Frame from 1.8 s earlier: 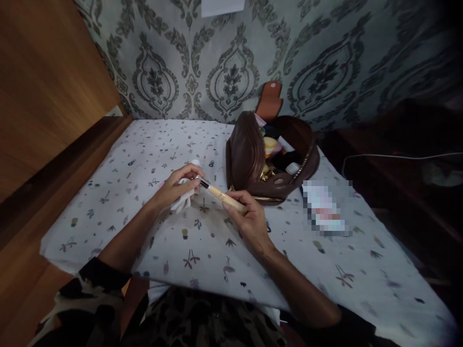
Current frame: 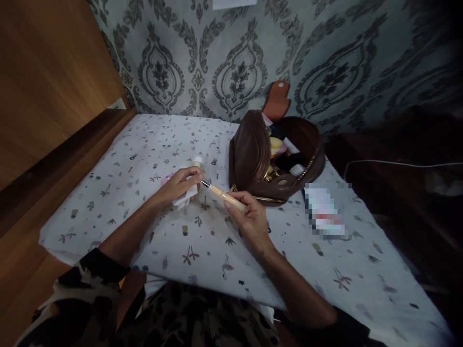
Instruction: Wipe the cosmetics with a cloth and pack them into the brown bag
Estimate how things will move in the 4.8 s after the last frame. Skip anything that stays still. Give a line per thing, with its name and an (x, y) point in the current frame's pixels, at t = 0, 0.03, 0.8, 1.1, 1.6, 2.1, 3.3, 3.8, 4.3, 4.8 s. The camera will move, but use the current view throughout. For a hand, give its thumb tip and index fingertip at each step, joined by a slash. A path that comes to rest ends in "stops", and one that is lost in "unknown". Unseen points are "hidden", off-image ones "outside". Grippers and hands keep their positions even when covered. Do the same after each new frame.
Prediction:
wooden-handled makeup brush: (221, 194) (221, 194) (221, 195) (222, 195) (218, 195) (223, 197) (215, 177) (229, 204) (214, 200) (221, 183)
white cloth: (185, 197) (185, 197) (184, 196) (184, 197) (186, 197) (208, 186) (206, 195) (203, 210) (193, 182) (210, 201)
left hand: (205, 175)/(203, 183) (206, 175)/(201, 184) (206, 177)/(204, 182) (207, 181)/(207, 180) (206, 176)/(205, 180) (212, 176)/(211, 173) (217, 183)/(220, 180) (217, 206)/(216, 197) (203, 162)/(196, 164) (224, 191)/(215, 176)
right hand: (225, 201)/(225, 198) (225, 201)/(225, 198) (224, 201)/(225, 199) (225, 202)/(224, 200) (224, 201)/(224, 200) (225, 199)/(224, 201) (219, 207)/(219, 210) (249, 195)/(238, 198) (219, 217)/(217, 210) (219, 213)/(223, 210)

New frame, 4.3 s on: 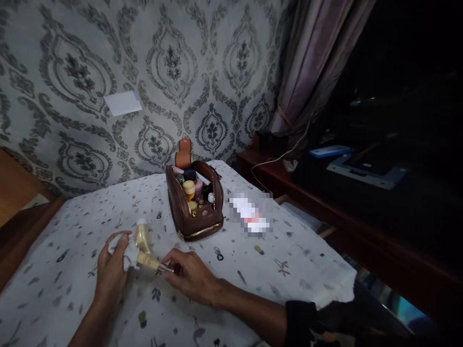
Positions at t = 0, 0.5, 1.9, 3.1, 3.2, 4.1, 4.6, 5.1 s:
wooden-handled makeup brush: (152, 263) (153, 243) (198, 174) (200, 178) stops
white cloth: (129, 255) (152, 265) (142, 263) (145, 268) (145, 267) (120, 230) (141, 221) (117, 253)
cream tube with white cap: (143, 237) (143, 237) (143, 237) (143, 237) (143, 237) (143, 237) (137, 251) (135, 263)
left hand: (130, 232)/(131, 233) (159, 248)/(153, 235) (144, 244)/(148, 240) (150, 248)/(154, 246) (150, 247)/(153, 245) (127, 226)/(129, 220) (145, 222)/(146, 215) (127, 234)/(121, 232)
right hand: (165, 277)/(162, 270) (157, 276)/(166, 267) (202, 178)/(201, 175) (200, 182)/(202, 180) (202, 181)/(204, 182) (161, 255)/(154, 255) (151, 258)/(155, 239) (146, 288)/(144, 253)

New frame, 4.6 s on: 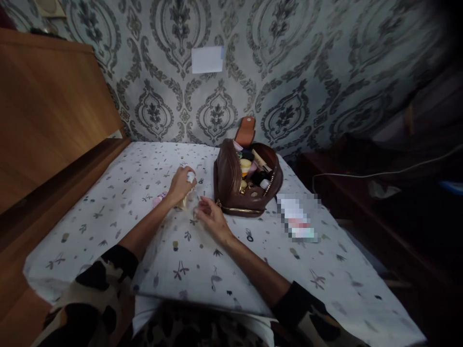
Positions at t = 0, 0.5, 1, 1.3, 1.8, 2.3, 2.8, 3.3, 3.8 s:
white cloth: (190, 177) (178, 192) (170, 196) (169, 195) (171, 196) (175, 197) (199, 209) (175, 193) (186, 196)
cream tube with white cap: (184, 199) (190, 205) (187, 202) (186, 205) (187, 208) (187, 209) (201, 221) (189, 212) (196, 210)
left hand: (194, 180)/(195, 174) (189, 180)/(183, 177) (182, 180)/(180, 178) (178, 179)/(182, 178) (178, 182)/(179, 182) (179, 182)/(180, 184) (211, 215)/(204, 187) (183, 184)/(181, 182) (198, 197)/(192, 180)
right hand: (194, 209)/(198, 197) (187, 227)/(189, 202) (194, 219)/(194, 202) (199, 207)/(189, 216) (191, 226)/(196, 206) (190, 222)/(194, 203) (199, 219)/(200, 203) (191, 219)/(190, 221) (193, 219)/(192, 210)

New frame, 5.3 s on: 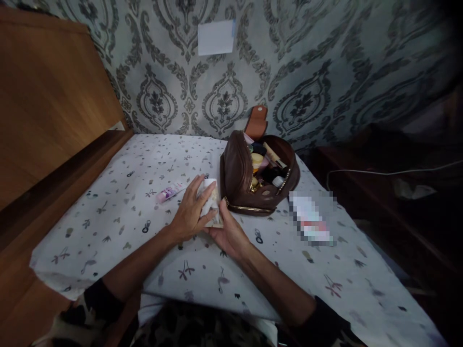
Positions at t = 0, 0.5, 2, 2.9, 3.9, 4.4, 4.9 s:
white cloth: (208, 197) (201, 198) (212, 211) hidden (208, 222) (205, 224) (208, 231)
cream tube with white cap: (214, 211) (212, 208) (221, 198) (196, 209) (218, 192) (246, 192) (278, 161)
left hand: (216, 211)/(216, 182) (213, 199)/(216, 202) (216, 215)/(221, 189) unknown
right hand: (220, 197)/(206, 196) (215, 201)/(208, 198) (229, 196)/(218, 192) (195, 225)/(197, 209) (220, 201)/(221, 190) (250, 205)/(256, 187) (277, 171)/(285, 148)

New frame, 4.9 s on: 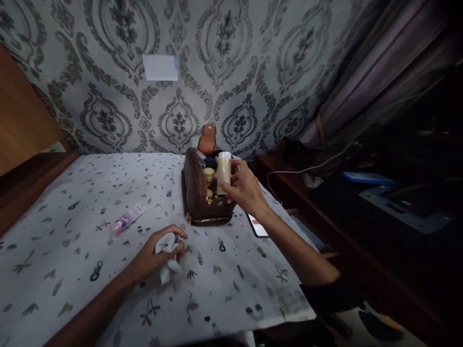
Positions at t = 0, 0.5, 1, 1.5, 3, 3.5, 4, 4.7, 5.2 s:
white cloth: (168, 255) (170, 255) (172, 258) (171, 259) (161, 243) (105, 205) (133, 213) (145, 225) hidden
cream tube with white cap: (224, 173) (219, 173) (217, 176) (229, 151) (215, 178) stops
pink and white tube: (128, 219) (128, 219) (128, 219) (128, 219) (128, 219) (128, 219) (139, 213) (156, 243) (156, 236)
left hand: (184, 242)/(185, 241) (187, 246)/(186, 244) (187, 247)/(187, 245) (186, 254)/(189, 249) (174, 232)/(175, 229) (115, 201)/(116, 199) (132, 222)/(132, 205) (157, 211)/(145, 219) unknown
right hand: (224, 183)/(227, 162) (224, 178)/(222, 178) (211, 162)/(212, 157) (229, 153)/(232, 141) (227, 162)/(222, 158) unknown

